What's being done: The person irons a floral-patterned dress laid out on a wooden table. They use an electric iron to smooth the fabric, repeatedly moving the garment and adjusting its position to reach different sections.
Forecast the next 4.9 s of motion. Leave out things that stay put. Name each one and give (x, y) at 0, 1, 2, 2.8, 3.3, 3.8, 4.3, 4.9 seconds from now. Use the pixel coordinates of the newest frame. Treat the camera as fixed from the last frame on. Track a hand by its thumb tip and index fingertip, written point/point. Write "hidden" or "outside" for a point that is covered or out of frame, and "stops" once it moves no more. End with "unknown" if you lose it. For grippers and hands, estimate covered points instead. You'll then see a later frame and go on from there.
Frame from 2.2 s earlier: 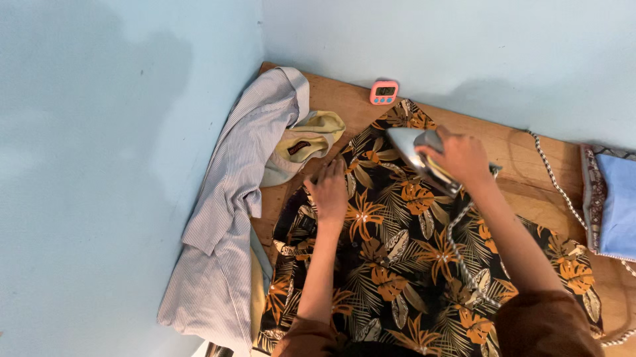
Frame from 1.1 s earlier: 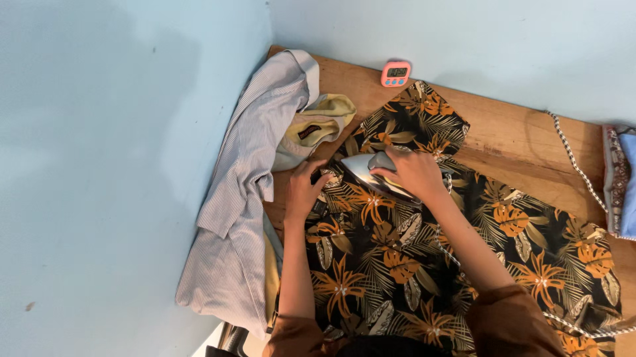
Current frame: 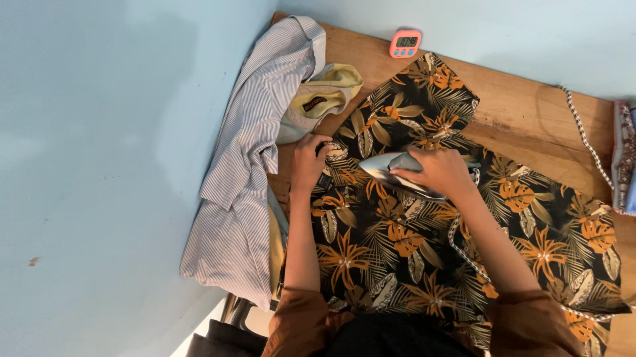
grey-blue electric iron: (409, 174) (408, 187) (444, 165) (448, 167) (424, 183) (437, 197) (469, 187) (493, 181)
left hand: (331, 145)/(328, 138) (330, 146)/(327, 139) (331, 146)/(327, 139) (375, 160)/(378, 142) stops
right hand: (393, 174)/(414, 158) (397, 192)/(414, 173) (431, 152)/(461, 150) (435, 156)/(458, 148) (407, 183)/(427, 169) (423, 203)/(440, 184) (457, 181)/(481, 174) (481, 168)/(506, 162)

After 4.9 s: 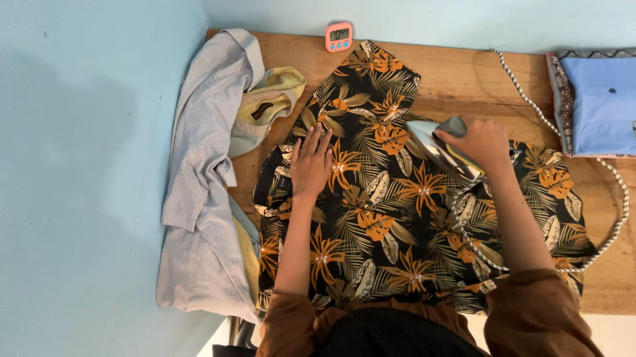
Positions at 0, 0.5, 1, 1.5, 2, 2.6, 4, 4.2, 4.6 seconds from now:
grey-blue electric iron: (451, 148) (450, 150) (420, 174) (425, 174) (432, 184) (467, 184) (492, 161) (501, 189) (469, 197)
left hand: (330, 151)/(329, 131) (330, 150)/(330, 131) (330, 151)/(330, 131) (328, 150)/(328, 131) (329, 150)/(328, 131) (326, 149)/(327, 129) (393, 134)/(396, 113) (386, 133)/(387, 110) (383, 133)/(385, 109)
right hand: (436, 138)/(459, 128) (437, 139)/(460, 130) (406, 174)/(426, 159) (410, 180)/(426, 160) (416, 190)/(434, 172) (453, 180)/(475, 171) (476, 150)/(499, 145) (488, 183)/(507, 171) (449, 203)/(464, 186)

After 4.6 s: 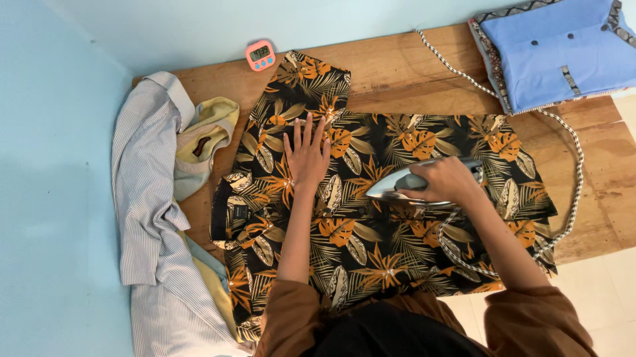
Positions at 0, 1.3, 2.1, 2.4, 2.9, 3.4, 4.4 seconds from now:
grey-blue electric iron: (419, 184) (417, 144) (485, 144) (504, 140) (440, 156) (507, 155) (480, 162)
left hand: (326, 141)/(322, 118) (354, 133)/(346, 112) (355, 132)/(348, 110) (356, 135)/(351, 113) (371, 137)/(372, 116) (372, 138)/(372, 116) (354, 142)/(357, 122)
right hand: (402, 195)/(413, 175) (395, 129)/(421, 126) (470, 123)/(496, 126) (484, 117)/(510, 116) (421, 146)/(443, 135) (490, 135)/(514, 132) (461, 145)/(489, 145)

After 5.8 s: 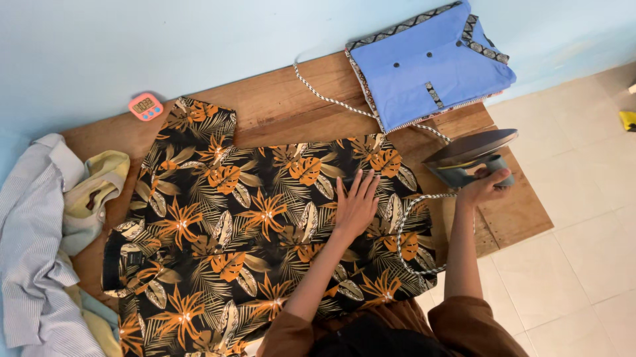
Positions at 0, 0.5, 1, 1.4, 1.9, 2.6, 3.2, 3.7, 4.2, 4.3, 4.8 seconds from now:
grey-blue electric iron: (473, 160) (460, 153) stops
black and orange floral garment: (260, 240) (260, 240) (258, 238) (256, 207) (262, 174) (230, 191) (250, 191) stops
left hand: (377, 198)/(377, 176) (308, 215)/(305, 191) (186, 253)/(175, 230) (189, 214)/(183, 191) (197, 174)/(190, 155) (157, 262)/(157, 227) (224, 241)/(219, 220) (249, 264)/(242, 257) (279, 226)/(272, 203) (296, 221)/(289, 201) (323, 211)/(324, 195)
right hand: (510, 169)/(495, 167) (484, 201)/(489, 192) (273, 237)/(271, 205) (271, 203)/(274, 173) (278, 166)/(283, 141) (225, 284)/(212, 248) (363, 282)/(358, 268) (263, 248)/(267, 216) (366, 221)/(384, 197) (366, 249)/(372, 218) (474, 163)/(479, 157)

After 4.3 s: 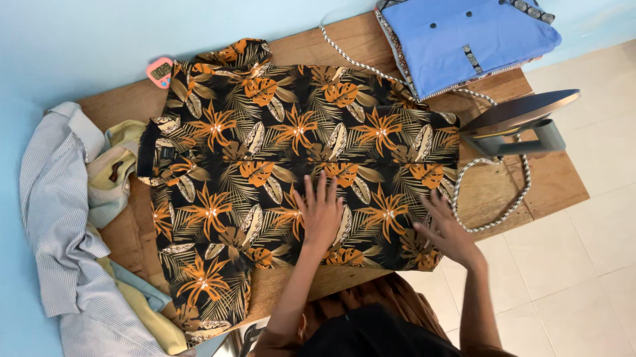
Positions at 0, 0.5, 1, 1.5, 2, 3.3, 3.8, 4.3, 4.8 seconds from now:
grey-blue electric iron: (517, 125) (512, 125) (355, 132) (240, 193) (236, 192) (266, 184) (272, 189) (252, 219) (256, 242)
left hand: (342, 198)/(336, 177) (370, 188)/(372, 171) (211, 215)/(203, 202) (151, 201)/(132, 196) (147, 203)/(129, 196) (163, 207)/(126, 196) (161, 208)/(126, 198) (188, 219)/(150, 193) (194, 220)/(160, 192)
right hand: (416, 226)/(422, 195) (536, 136)/(541, 130) (345, 131)/(359, 121) (194, 201)/(210, 182) (187, 198)/(200, 175) (214, 191)/(230, 172) (226, 198)/(238, 175) (211, 252)/(205, 228) (231, 292)/(218, 269)

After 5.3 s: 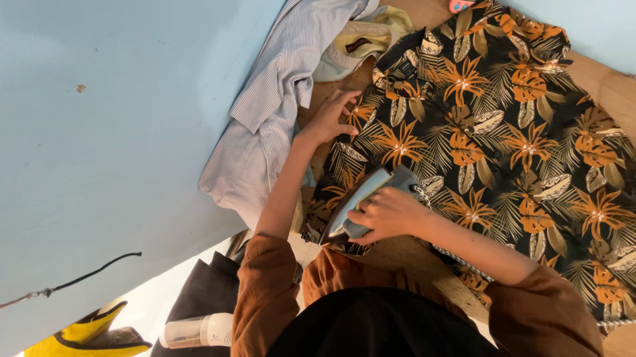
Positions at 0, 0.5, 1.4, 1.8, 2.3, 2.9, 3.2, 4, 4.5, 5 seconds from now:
grey-blue electric iron: (366, 203) (410, 178) (453, 190) (461, 176) (467, 204) (436, 219) (457, 238) (507, 228) (480, 191) (467, 196)
left hand: (355, 136)/(360, 93) (353, 138)/(359, 97) (360, 131)/(371, 105) (405, 131)/(411, 109) (408, 130)/(414, 107) (408, 131)/(414, 107) (408, 131)/(414, 108) (410, 132)/(416, 108) (407, 131)/(415, 108) (389, 124)/(401, 107)
right hand: (356, 241)/(365, 214) (402, 176)/(426, 167) (448, 175)/(475, 177) (456, 157)/(485, 167) (461, 198)/(482, 198) (423, 220)/(442, 206) (444, 239)/(464, 230) (509, 210)/(532, 227) (479, 176)/(504, 184) (462, 183)/(485, 185)

